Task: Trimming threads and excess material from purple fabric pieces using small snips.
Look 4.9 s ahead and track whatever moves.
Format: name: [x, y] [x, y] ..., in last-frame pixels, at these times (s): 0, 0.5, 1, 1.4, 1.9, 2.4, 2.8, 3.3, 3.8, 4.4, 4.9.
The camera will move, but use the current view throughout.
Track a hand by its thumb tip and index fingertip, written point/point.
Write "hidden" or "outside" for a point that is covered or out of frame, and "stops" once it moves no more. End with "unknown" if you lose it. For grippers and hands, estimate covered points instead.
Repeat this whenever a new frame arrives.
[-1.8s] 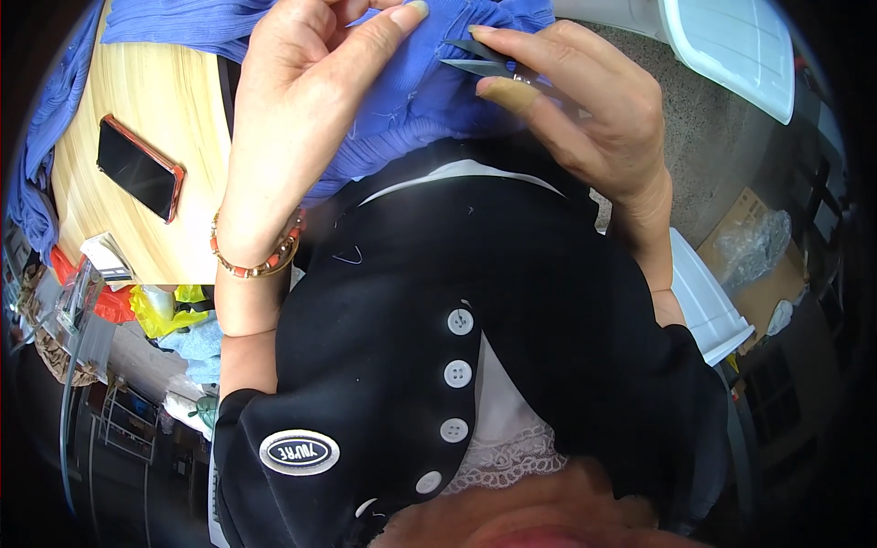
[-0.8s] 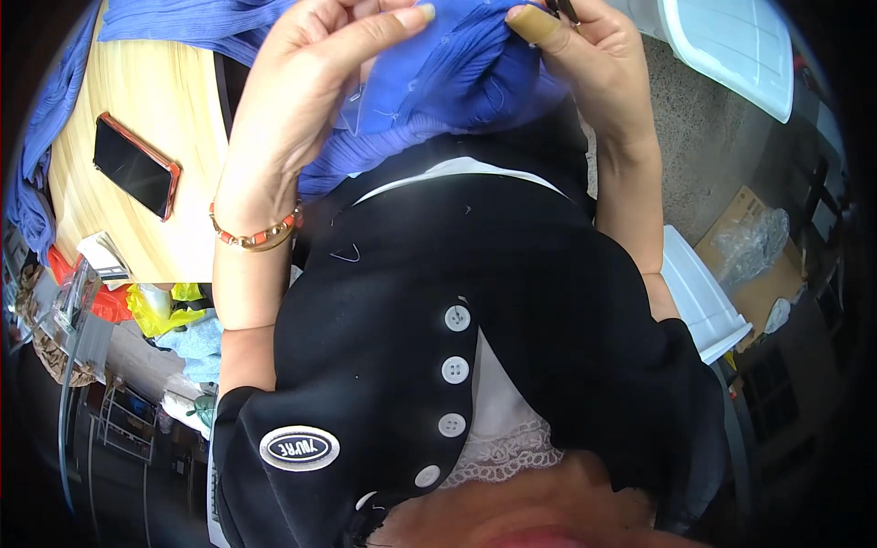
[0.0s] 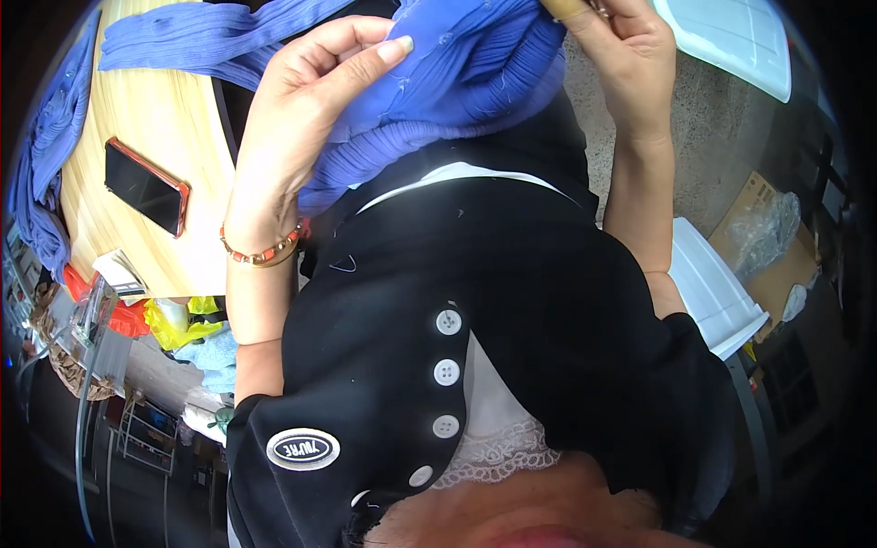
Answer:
purple ribbed garment: [438, 79] [416, 87] [413, 87] [413, 87] [419, 86] [411, 95] [413, 92] [407, 91] [400, 98] stops
small black thread snips: [598, 8] [487, 42] [470, 45] [474, 37] [473, 28] [475, 58] [503, 34] [472, 54] [467, 55] [457, 55] [472, 48]
left hand: [396, 60]/[416, 33] [378, 39]/[400, 21] [363, 36]/[381, 17] [369, 32]/[386, 13] [391, 35]/[413, 21] [359, 36]/[378, 14] [399, 24]/outside [362, 34]/outside [369, 40]/[403, 1] [388, 29]/outside unknown
right hand: [553, 0]/outside [474, 65]/[474, 10] [465, 68]/[466, 5] [466, 58]/[466, 2] [466, 51]/[467, 8] [467, 81]/[457, 25] [467, 68]/[471, 10] [464, 88]/[459, 36] [463, 86]/[450, 28] [464, 72]/[456, 25] [468, 68]/[462, 22]

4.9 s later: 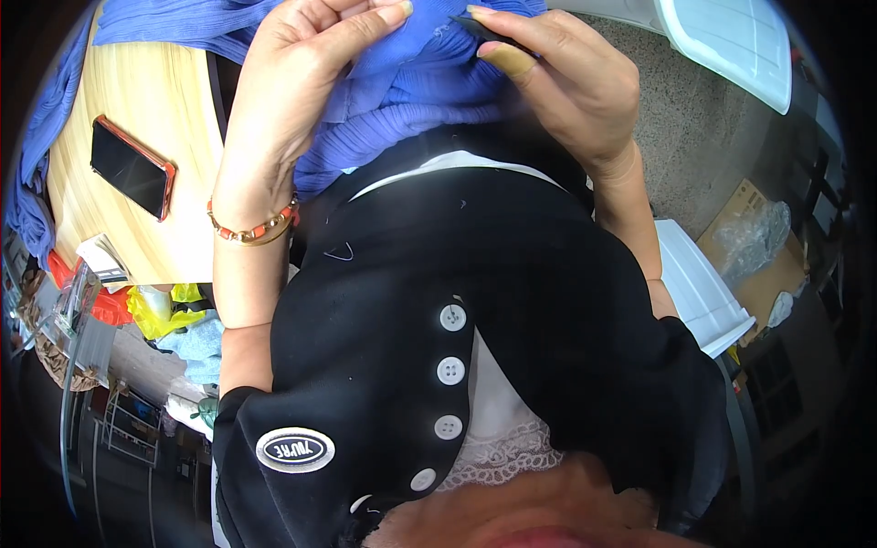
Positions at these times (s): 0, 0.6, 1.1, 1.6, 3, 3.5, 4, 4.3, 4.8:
purple ribbed garment: [403, 80] [406, 76] [411, 73] [429, 46] [408, 56] [405, 63] stops
small black thread snips: [485, 33] [474, 37] [498, 6] outside [462, 4] stops
right hand: [479, 52]/[476, 6] [471, 61]/[465, 10] [462, 11]/outside outside [447, 32]/outside [452, 25]/outside [447, 28]/outside [447, 29]/outside [450, 25]/outside

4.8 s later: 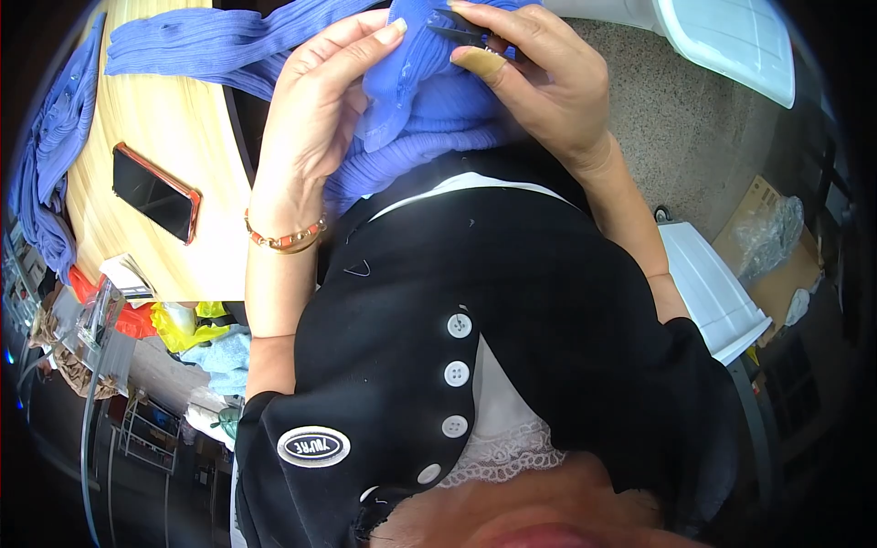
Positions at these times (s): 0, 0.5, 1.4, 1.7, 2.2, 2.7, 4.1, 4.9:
purple ribbed garment: [419, 96] [421, 94] [410, 101] [409, 105] [406, 114] [418, 103] [418, 104] [412, 109]
small black thread snips: [467, 33] [468, 30] [465, 64] [460, 69] [456, 69] [496, 22] [531, 35] hidden
left hand: [369, 36]/[391, 17] [389, 34]/[414, 11] [367, 32]/[381, 10] [396, 30]/[406, 23] [403, 26]/[419, 17] [382, 29]/[402, 16] [354, 80]/[361, 42] [360, 70]/[368, 31]
right hand: [456, 57]/[461, 2] [455, 54]/[459, 3] [458, 98]/[448, 48] [462, 98]/[449, 49] [456, 92]/[440, 50] [444, 34]/[439, 34] [486, 39]/outside unknown

